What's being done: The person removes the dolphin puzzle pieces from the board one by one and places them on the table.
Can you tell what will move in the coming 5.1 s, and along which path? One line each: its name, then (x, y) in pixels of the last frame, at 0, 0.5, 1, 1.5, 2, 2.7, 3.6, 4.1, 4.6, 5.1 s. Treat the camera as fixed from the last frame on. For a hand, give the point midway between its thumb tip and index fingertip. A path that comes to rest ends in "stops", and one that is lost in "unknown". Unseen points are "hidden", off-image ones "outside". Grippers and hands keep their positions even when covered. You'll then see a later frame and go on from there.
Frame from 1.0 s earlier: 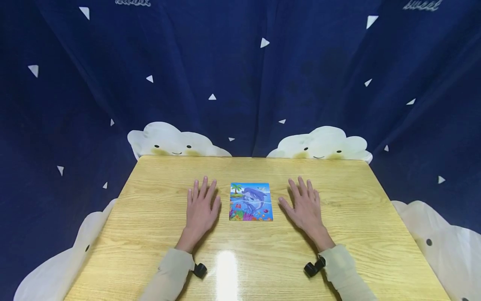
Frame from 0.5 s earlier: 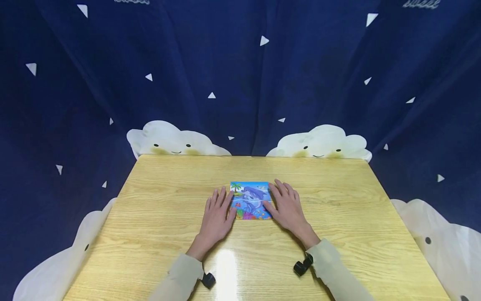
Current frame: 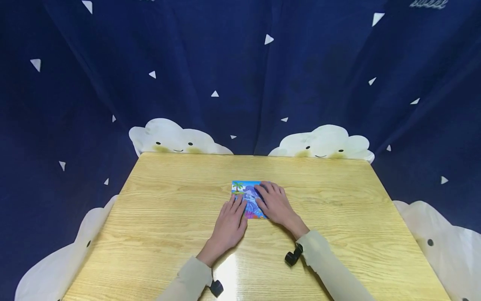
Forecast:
left hand: (248, 208) (256, 209) stops
right hand: (258, 192) (252, 189) (244, 188) (244, 188) (244, 188) (245, 188) (242, 187) (242, 184) stops

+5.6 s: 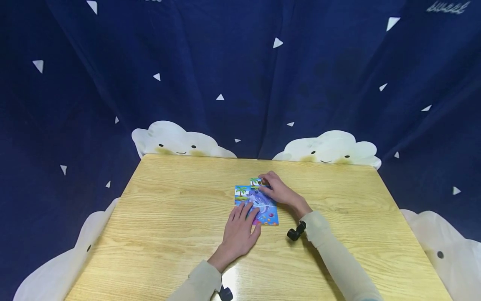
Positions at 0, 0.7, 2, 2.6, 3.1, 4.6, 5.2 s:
palm tree puzzle piece: (256, 182) (278, 180) (287, 180) stops
right hand: (261, 182) (283, 179) (292, 180) (291, 180) (288, 182) (261, 194) (260, 194)

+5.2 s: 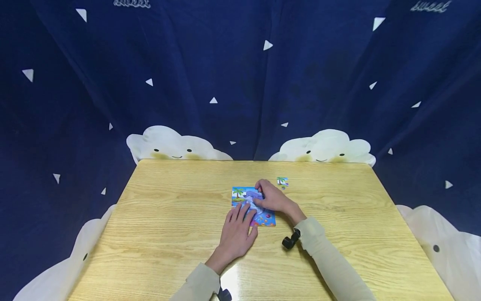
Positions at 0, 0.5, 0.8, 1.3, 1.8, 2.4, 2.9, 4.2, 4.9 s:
dolphin head puzzle piece: (252, 192) (252, 192) (252, 192) (252, 192) (252, 192) (253, 191) (254, 191) (265, 190) (283, 183)
right hand: (257, 195) (256, 194) (255, 195) (255, 195) (256, 193) (257, 190) (257, 191) (270, 191) (289, 186)

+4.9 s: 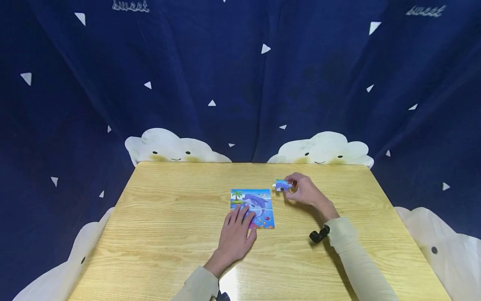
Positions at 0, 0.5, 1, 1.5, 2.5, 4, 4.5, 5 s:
dolphin head puzzle piece: (282, 185) (294, 184) stops
right hand: (287, 187) (299, 187) (302, 187) (301, 186) (289, 187) (265, 198) stops

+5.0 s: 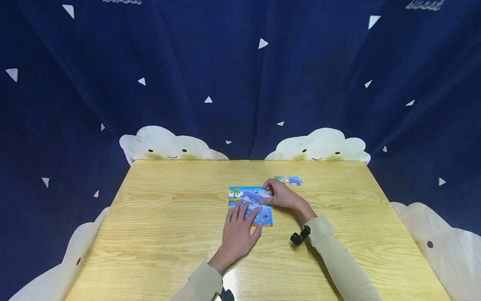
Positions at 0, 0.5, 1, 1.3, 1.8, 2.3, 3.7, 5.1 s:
sky and dolphin back corner puzzle piece: (262, 192) (261, 193) (259, 193) (262, 192) (262, 191) (263, 191) (293, 181) (310, 181)
right hand: (264, 196) (263, 195) (264, 193) (266, 192) (265, 191) (266, 191) (298, 179) (315, 180)

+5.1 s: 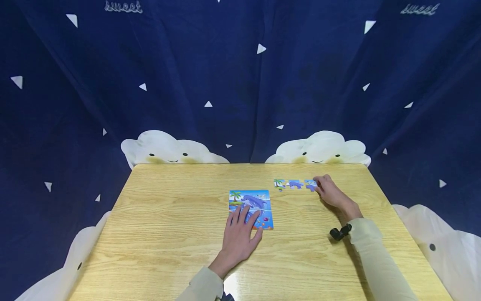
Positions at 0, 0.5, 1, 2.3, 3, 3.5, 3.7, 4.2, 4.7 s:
left hand: (262, 219) (263, 219) (258, 219) (256, 226) stops
right hand: (316, 183) (316, 182) (313, 184) (243, 206) stops

